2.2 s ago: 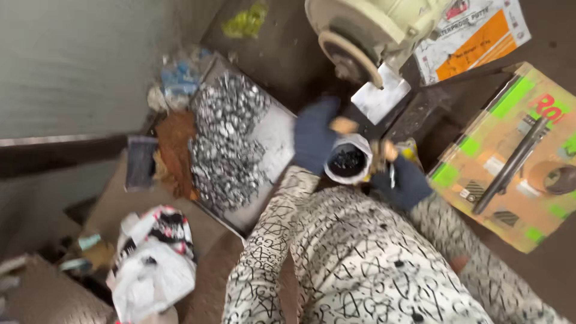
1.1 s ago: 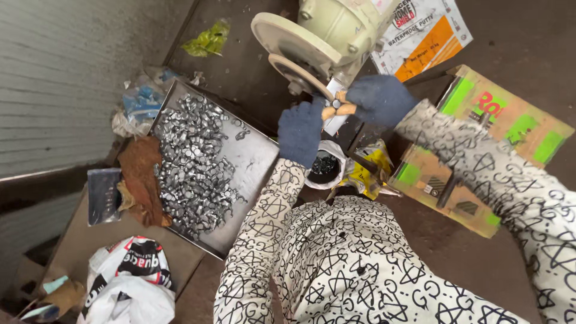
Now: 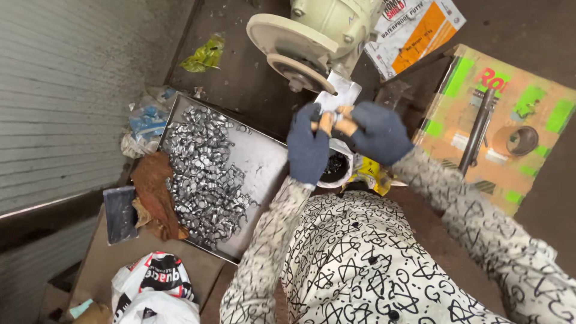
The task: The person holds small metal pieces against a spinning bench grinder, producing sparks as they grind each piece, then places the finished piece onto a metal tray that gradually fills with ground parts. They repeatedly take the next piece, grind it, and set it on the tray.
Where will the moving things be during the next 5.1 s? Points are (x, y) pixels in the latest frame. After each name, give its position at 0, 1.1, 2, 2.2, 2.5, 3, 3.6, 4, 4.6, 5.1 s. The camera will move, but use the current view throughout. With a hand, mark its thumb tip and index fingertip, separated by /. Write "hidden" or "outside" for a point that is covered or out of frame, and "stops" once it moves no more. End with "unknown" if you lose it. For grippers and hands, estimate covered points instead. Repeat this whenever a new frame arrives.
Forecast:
small shiny metal piece: (336, 117) (373, 138) hidden hidden hidden hidden hidden hidden hidden hidden
small shiny metal piece: hidden hidden (325, 128) (337, 98) (336, 97) hidden hidden hidden hidden hidden
small shiny metal piece: hidden hidden hidden hidden hidden hidden (323, 147) (336, 95) hidden hidden
left hand: (327, 120)/(317, 106) (334, 137)/(327, 114) (324, 140)/(317, 131) (321, 115)/(315, 100) (318, 112)/(315, 102) (328, 142)/(316, 129) (317, 148)/(311, 133) (325, 103)/(313, 99) (331, 137)/(329, 124) (287, 150)/(288, 143)
right hand: (336, 128)/(339, 115) (365, 113)/(359, 109) (330, 142)/(327, 126) (342, 111)/(345, 95) (344, 106)/(343, 93) (359, 126)/(351, 126) (330, 151)/(327, 158) (338, 106)/(342, 92) (359, 117)/(353, 120) (318, 158)/(316, 152)

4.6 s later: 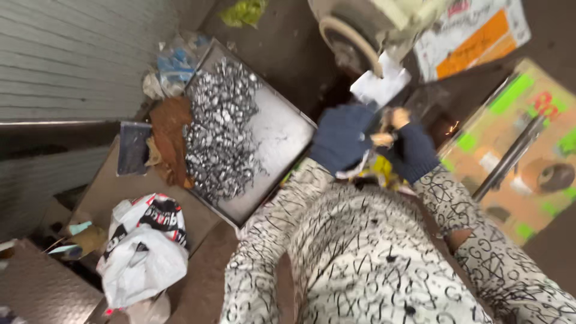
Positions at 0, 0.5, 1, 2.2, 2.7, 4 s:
left hand: (364, 123)/(366, 108) (314, 126)/(316, 119) (354, 86)/(354, 75) (327, 128)/(323, 112) (366, 84)/(364, 69) (364, 84)/(358, 68)
right hand: (399, 109)/(391, 110) (344, 141)/(342, 135) (384, 92)/(391, 79) (350, 160)/(358, 138) (386, 91)/(393, 78) (379, 95)/(385, 81)

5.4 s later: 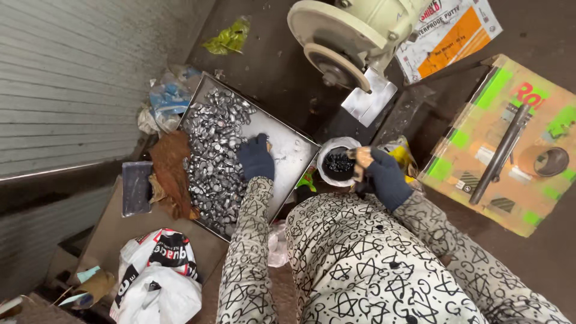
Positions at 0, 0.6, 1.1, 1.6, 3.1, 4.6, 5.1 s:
small shiny metal piece: hidden (367, 94) (365, 94) (382, 178) hidden hidden hidden
left hand: (267, 148)/(265, 133) (350, 105)/(346, 92) (356, 113)/(354, 92) (312, 149)/(297, 138) (350, 109)/(349, 91) (350, 113)/(344, 91) (347, 110)/(344, 93)
right hand: (362, 155)/(353, 156) (370, 107)/(375, 93) (378, 99)/(372, 84) (387, 163)/(377, 161) (378, 98)/(369, 86) (371, 112)/(373, 98) (375, 102)/(372, 88)

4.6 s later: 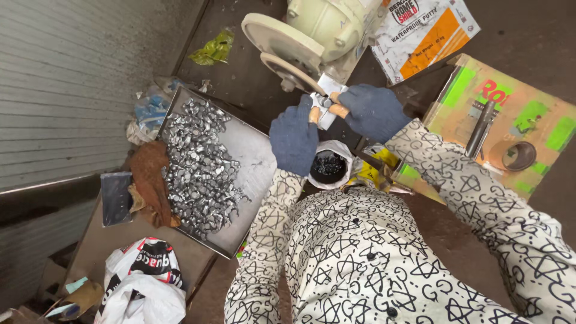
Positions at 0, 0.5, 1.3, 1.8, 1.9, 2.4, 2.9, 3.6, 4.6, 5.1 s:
small shiny metal piece: hidden hidden hidden (254, 157) (256, 155) (285, 133) (326, 103) hidden hidden hidden
left hand: (315, 117)/(308, 97) (315, 114)/(311, 98) (244, 168)/(241, 156) (255, 165)/(251, 147) (256, 163)/(252, 146) (319, 133)/(317, 109) (312, 117)/(308, 100) (328, 126)/(325, 112) (321, 112)/(309, 94) (316, 121)/(311, 96)
right hand: (333, 115)/(335, 102) (338, 106)/(334, 93) (326, 169)/(334, 157) (316, 167)/(318, 149) (314, 170)/(315, 153) (339, 146)/(339, 129) (331, 115)/(335, 101) (343, 108)/(340, 97) (330, 112)/(334, 93) (335, 109)/(338, 95)

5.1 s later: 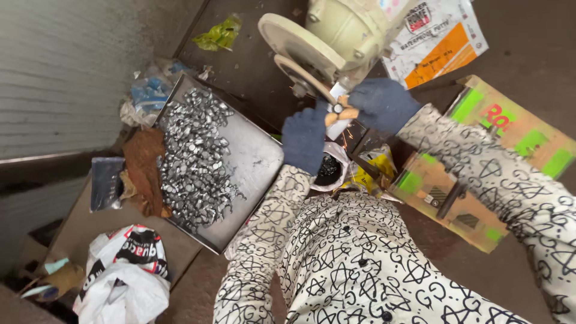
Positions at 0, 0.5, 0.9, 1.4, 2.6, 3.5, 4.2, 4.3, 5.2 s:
small shiny metal piece: (337, 108) (351, 190) hidden hidden hidden hidden hidden hidden hidden
small shiny metal piece: hidden hidden hidden hidden hidden hidden hidden (329, 149) (337, 107)
left hand: (322, 128)/(320, 102) (313, 154)/(297, 132) (254, 141)/(243, 128) (324, 114)/(319, 100) (271, 155)/(268, 142) (326, 120)/(327, 99) (298, 148)/(295, 136) (316, 154)/(322, 130) (320, 121)/(320, 104)
right hand: (343, 119)/(348, 106) (350, 158)/(341, 162) (325, 175)/(323, 173) (340, 120)/(348, 106) (315, 181)/(318, 172) (352, 111)/(339, 96) (320, 174)/(329, 157) (328, 169)/(335, 150) (344, 116)/(340, 102)

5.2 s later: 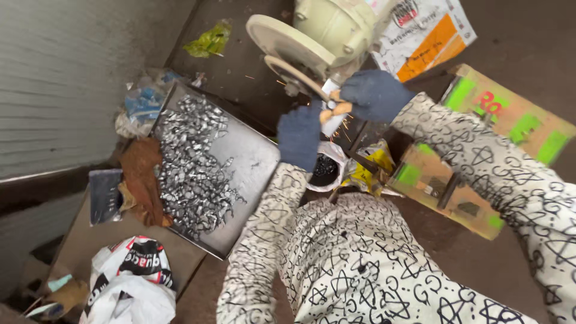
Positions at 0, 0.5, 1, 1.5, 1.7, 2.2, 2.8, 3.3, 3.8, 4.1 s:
small shiny metal piece: hidden hidden (312, 153) (333, 103) (332, 104) hidden hidden hidden hidden hidden
small shiny metal piece: hidden hidden hidden hidden hidden hidden (309, 152) (331, 104) stops
left hand: (316, 120)/(314, 103) (281, 159)/(264, 136) (313, 158)/(312, 132) (318, 109)/(311, 104) (318, 119)/(314, 104) (317, 170)/(306, 150) (298, 162)/(299, 142) (314, 116)/(314, 96) (317, 117)/(310, 100) (314, 114)/(312, 103)
right hand: (338, 113)/(333, 99) (341, 159)/(334, 163) (325, 168)/(322, 146) (333, 115)/(339, 102) (338, 113)/(339, 100) (348, 150)/(325, 164) (313, 164)/(316, 147) (338, 113)/(342, 102) stops

